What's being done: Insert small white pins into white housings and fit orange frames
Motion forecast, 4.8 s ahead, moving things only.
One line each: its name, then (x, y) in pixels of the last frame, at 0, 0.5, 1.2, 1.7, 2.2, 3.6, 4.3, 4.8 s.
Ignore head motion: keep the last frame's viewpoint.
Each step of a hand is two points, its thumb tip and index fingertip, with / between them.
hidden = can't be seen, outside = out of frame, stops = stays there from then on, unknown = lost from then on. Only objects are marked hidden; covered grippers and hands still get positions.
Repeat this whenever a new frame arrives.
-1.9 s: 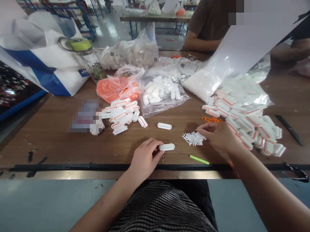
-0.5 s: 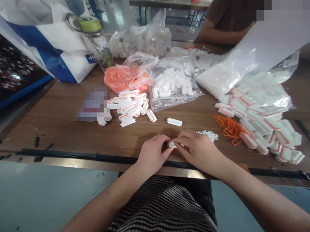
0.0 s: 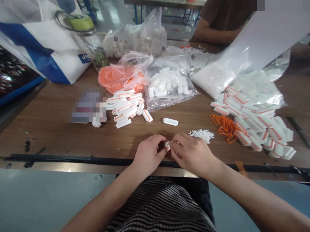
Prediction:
right hand: (173, 146)/(173, 149) (192, 133)/(186, 134) (205, 127)/(203, 130) (207, 128)/(206, 132) (171, 143)/(174, 146) (212, 129)/(209, 131) stops

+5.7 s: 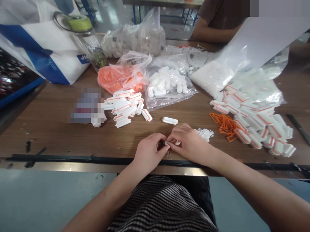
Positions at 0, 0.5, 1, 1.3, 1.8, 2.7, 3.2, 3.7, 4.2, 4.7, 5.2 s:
right hand: (168, 142)/(170, 145) (169, 146)/(172, 149) (204, 126)/(202, 129) (203, 126)/(201, 130) (193, 129)/(193, 132) (171, 141)/(173, 145) (170, 146)/(173, 151) (200, 127)/(199, 130) (200, 127)/(201, 131) (171, 142)/(174, 146) (171, 144)/(175, 149)

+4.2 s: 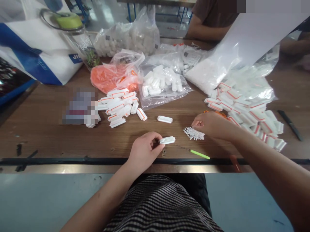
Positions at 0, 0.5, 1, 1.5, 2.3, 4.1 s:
right hand: (195, 125)/(196, 129) (166, 141)/(168, 145) (165, 143)/(170, 148) (191, 120)/(192, 124) (171, 137)/(172, 142) (197, 123)/(196, 127)

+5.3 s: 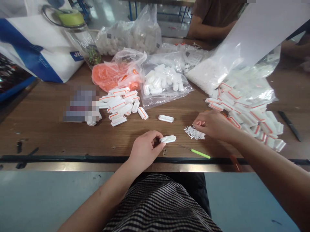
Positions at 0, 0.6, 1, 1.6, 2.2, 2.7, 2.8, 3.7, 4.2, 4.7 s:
right hand: (196, 124)/(197, 128) (197, 122)/(197, 125) (175, 135)/(177, 139) (170, 137)/(170, 140) (169, 137)/(170, 140) (171, 137)/(166, 140) (172, 139)/(168, 141) (197, 124)/(197, 128) stops

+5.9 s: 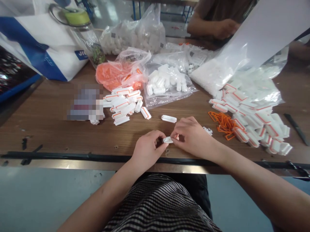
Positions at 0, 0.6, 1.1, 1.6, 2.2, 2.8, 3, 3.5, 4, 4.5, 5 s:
right hand: (172, 136)/(174, 142) (176, 140)/(176, 144) (204, 124)/(207, 129) (206, 126)/(205, 131) (177, 136)/(179, 141) (175, 136)/(177, 141) (176, 136)/(178, 142) (174, 136)/(176, 142) (175, 141)/(177, 145) (205, 124)/(203, 129) (204, 124)/(202, 128)

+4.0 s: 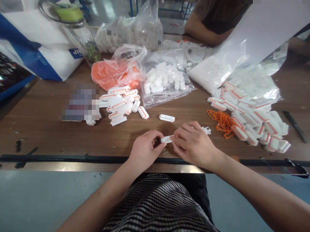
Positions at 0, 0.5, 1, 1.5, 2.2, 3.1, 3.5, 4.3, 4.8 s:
right hand: (173, 141)/(175, 145) (203, 123)/(201, 128) (202, 123)/(200, 127) unknown

